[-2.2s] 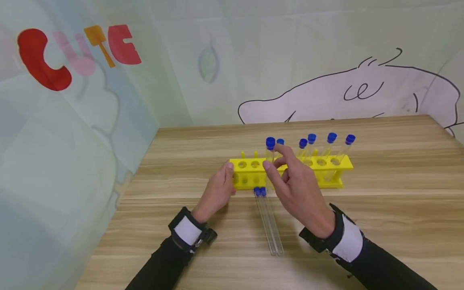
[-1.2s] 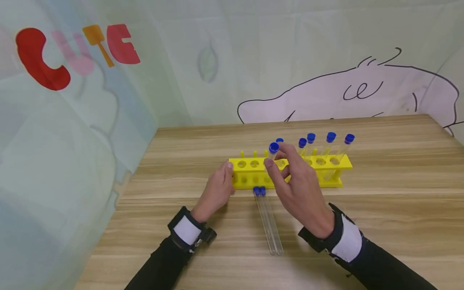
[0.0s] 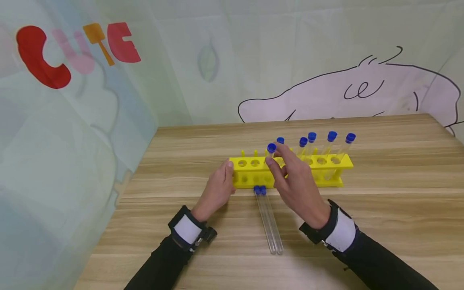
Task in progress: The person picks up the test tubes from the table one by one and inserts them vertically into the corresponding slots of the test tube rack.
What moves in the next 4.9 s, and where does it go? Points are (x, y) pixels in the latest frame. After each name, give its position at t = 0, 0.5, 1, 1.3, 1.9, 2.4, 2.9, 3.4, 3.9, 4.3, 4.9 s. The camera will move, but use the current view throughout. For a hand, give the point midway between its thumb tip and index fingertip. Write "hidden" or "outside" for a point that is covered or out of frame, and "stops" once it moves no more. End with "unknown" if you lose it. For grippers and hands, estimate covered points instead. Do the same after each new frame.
right hand: (258, 155) (258, 158) (259, 159) (259, 158) (258, 155) (258, 162) (252, 173) (256, 199) (255, 207) stops

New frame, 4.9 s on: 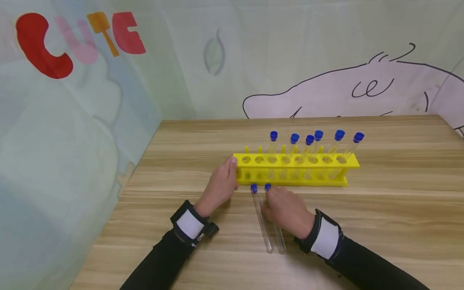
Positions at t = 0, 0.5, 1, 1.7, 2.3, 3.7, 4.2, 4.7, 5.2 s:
clear test tube with blue cap: (276, 219) (275, 219) (275, 218) (273, 211) (272, 204) (269, 188) (269, 181) (269, 176) (268, 171)
right hand: (257, 201) (257, 206) (258, 204) (256, 193) (255, 188) (253, 171) (254, 166) (257, 160) (259, 159)

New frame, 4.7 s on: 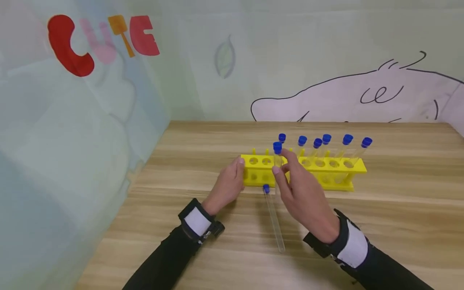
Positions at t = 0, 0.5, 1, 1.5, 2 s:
clear test tube with blue cap: (278, 176) (277, 171) (278, 166) (280, 162) (277, 157)

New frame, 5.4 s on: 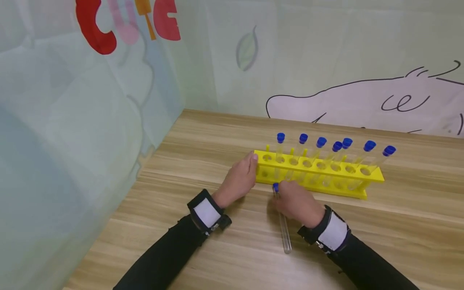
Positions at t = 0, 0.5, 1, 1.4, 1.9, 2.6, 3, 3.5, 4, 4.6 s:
clear test tube with blue cap: (282, 218) (281, 215) (277, 195) (271, 160) (270, 144) (268, 146) (269, 148) (269, 149) (268, 153) (267, 155)
right hand: (263, 194) (264, 200) (264, 177) (260, 147) (261, 135) (258, 137) (258, 139) (257, 141) (257, 145) (257, 148)

